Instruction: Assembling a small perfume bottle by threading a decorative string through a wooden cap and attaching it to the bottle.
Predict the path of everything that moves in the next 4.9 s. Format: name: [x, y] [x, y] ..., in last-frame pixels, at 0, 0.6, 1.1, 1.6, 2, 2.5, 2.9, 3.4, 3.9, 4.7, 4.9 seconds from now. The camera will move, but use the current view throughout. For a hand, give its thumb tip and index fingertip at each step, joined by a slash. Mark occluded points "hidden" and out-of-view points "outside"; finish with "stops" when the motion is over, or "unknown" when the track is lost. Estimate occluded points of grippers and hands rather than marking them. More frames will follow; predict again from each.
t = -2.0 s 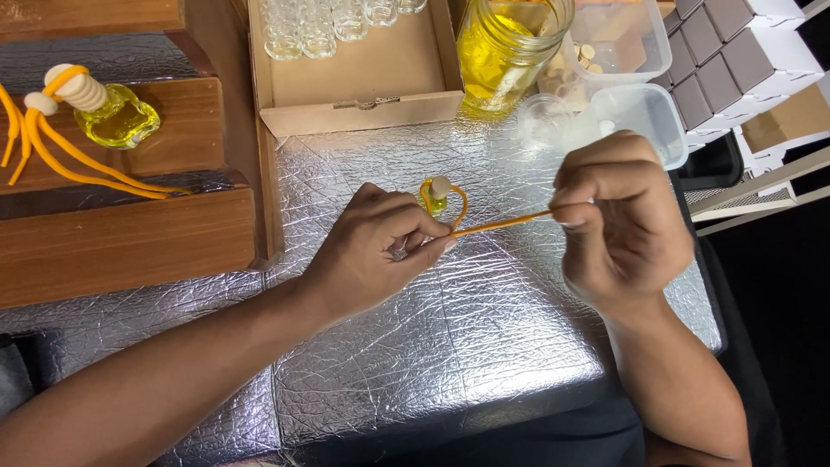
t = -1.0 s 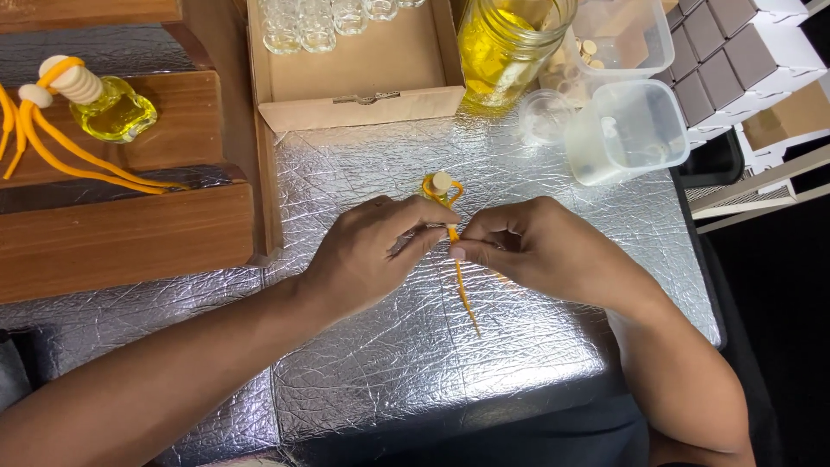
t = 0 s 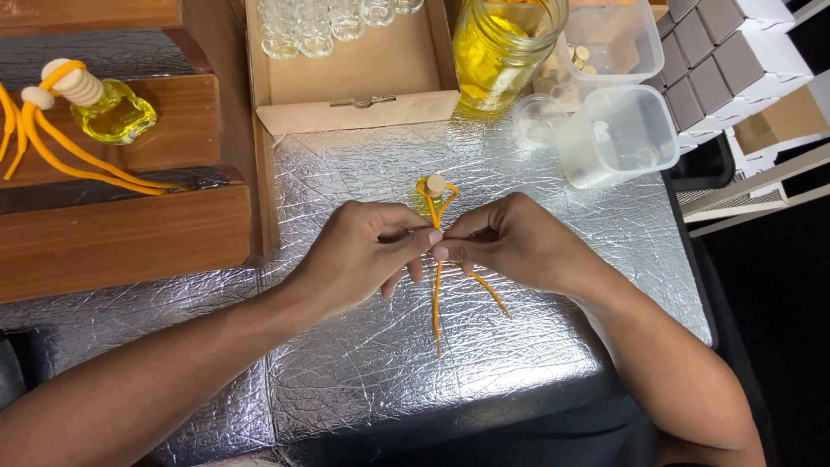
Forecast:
orange cord with wooden bead: [438, 253] [438, 256] [437, 259] [426, 262] [429, 266] [426, 260] [428, 263] [427, 264] [399, 251] [379, 299] [375, 308]
left hand: [429, 241]/[436, 246] [433, 214]/[439, 224] [436, 197]/[439, 208] [434, 197]/[439, 215] [430, 199]/[439, 222] [429, 197]/[436, 215] [431, 208]/[437, 221] [434, 214]/[433, 228] [420, 204]/[426, 212] [416, 209]/[421, 219] [416, 207]/[429, 218]
right hand: [435, 252]/[436, 260] [439, 267]/[439, 275] [438, 284]/[432, 291] [474, 213]/[464, 197] [436, 211]/[422, 170] [434, 204]/[431, 168] [426, 205]/[431, 173] [427, 206]/[430, 170] [425, 199]/[434, 170] [421, 193]/[431, 168] [421, 193]/[431, 167]

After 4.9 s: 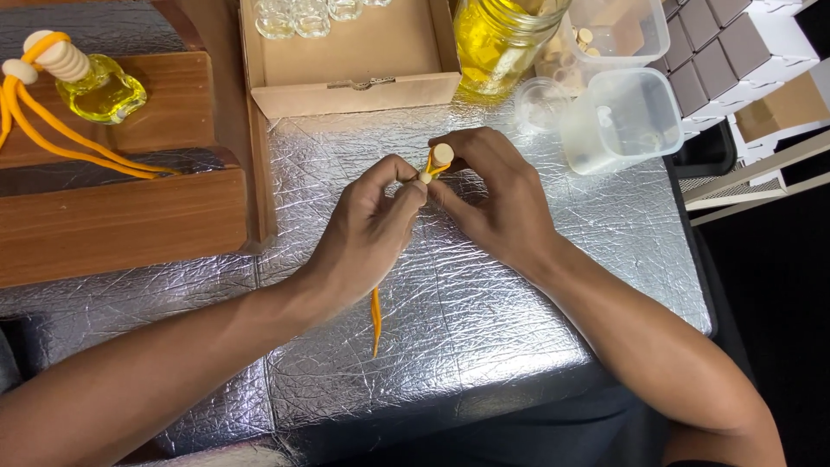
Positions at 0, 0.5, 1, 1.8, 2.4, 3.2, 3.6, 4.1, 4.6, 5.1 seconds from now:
small yellow perfume bottle with wooden cap: [440, 161] [439, 164] [440, 165] [431, 164] [442, 166] [453, 142] [434, 165] [431, 172] stops
orange cord with wooden bead: [376, 296] [370, 298] [359, 286] [350, 258] [348, 265] [384, 125] [366, 175] [368, 177] [380, 171] [375, 175]
left hand: [417, 193]/[431, 204] [423, 189]/[433, 204] [421, 186]/[428, 202] [404, 165]/[407, 182] [417, 171]/[424, 191] [341, 122]/[336, 84] [408, 155]/[417, 154] [406, 170]/[403, 184] [411, 180]/[415, 179] [409, 187]/[406, 190]
right hand: [422, 179]/[433, 153] [424, 179]/[428, 147] [424, 199]/[429, 157] [436, 177]/[437, 159] [439, 175]/[440, 156] [457, 155]/[460, 136] [437, 180]/[438, 162] [435, 185]/[437, 168] [435, 182]/[439, 166] [428, 189]/[427, 173]

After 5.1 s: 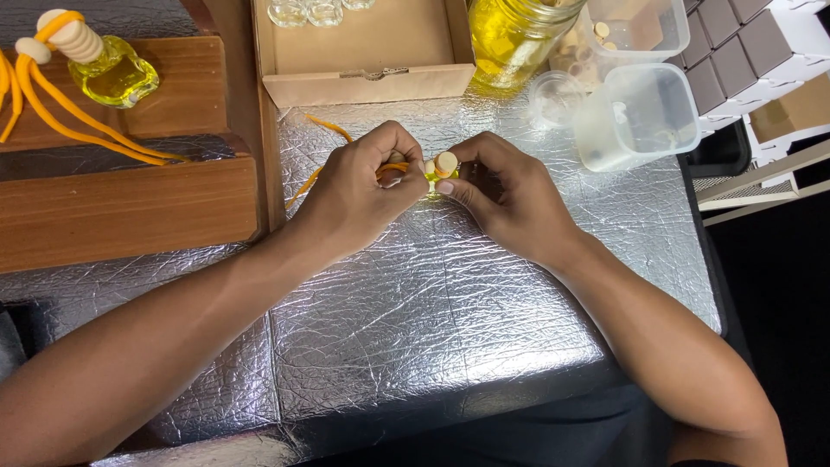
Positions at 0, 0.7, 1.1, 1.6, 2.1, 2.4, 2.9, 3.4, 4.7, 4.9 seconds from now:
small yellow perfume bottle with wooden cap: [444, 169] [454, 176] [460, 181] [461, 177] [444, 171] [442, 168] [440, 174] [440, 174] [451, 141] [450, 134]
orange cord with wooden bead: [386, 167] [396, 172] [406, 171] [401, 170] [393, 163] [390, 161] [388, 168] [388, 170] [359, 132] [362, 131]
left hand: [420, 180]/[417, 183] [432, 183]/[422, 191] [435, 181]/[429, 187] [435, 180]/[424, 185] [430, 172]/[429, 177] [425, 174]/[427, 175] [420, 181]/[426, 181] [420, 181]/[424, 181] [416, 195]/[424, 149] [421, 201]/[436, 159]
right hand: [439, 182]/[439, 166] [440, 185]/[437, 165] [433, 189]/[436, 176] [440, 188]/[438, 171] [441, 188]/[444, 169] [439, 188]/[444, 168] [436, 191]/[439, 174] [436, 192]/[438, 175] [459, 159]/[471, 136] [464, 150]/[472, 128]

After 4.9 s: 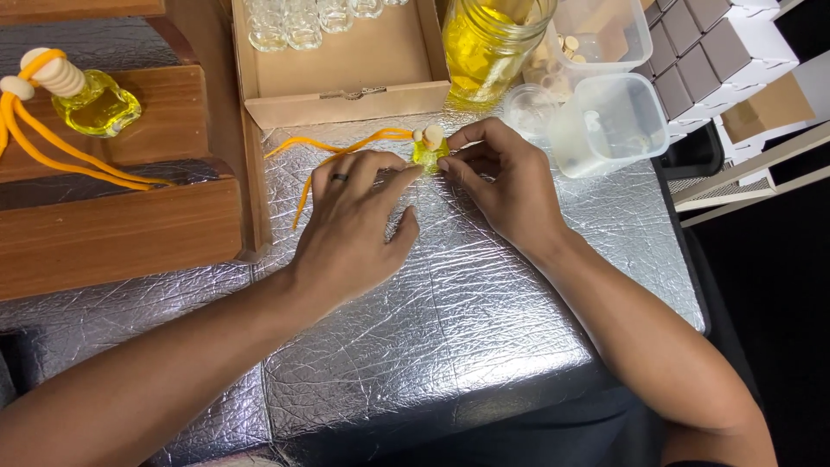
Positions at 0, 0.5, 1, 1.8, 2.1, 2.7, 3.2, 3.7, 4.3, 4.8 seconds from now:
small yellow perfume bottle with wooden cap: [429, 148] [413, 139] [409, 132] [405, 131] [400, 126] [398, 119] stops
orange cord with wooden bead: [344, 148] [337, 137] [327, 130] [319, 128] stops
left hand: [404, 213]/[417, 172] [408, 210]/[394, 150] [404, 208]/[386, 147] [411, 200]/[389, 149] [409, 205]/[393, 145] [402, 206]/[369, 123] [403, 204]/[379, 126] stops
right hand: [444, 163]/[450, 142] [442, 161]/[432, 146] [435, 170]/[424, 122] [430, 177]/[424, 130] [427, 178]/[418, 127] [435, 180]/[421, 120] [427, 182]/[416, 120] [421, 188]/[415, 120] [417, 192]/[414, 121] [417, 194]/[413, 123]

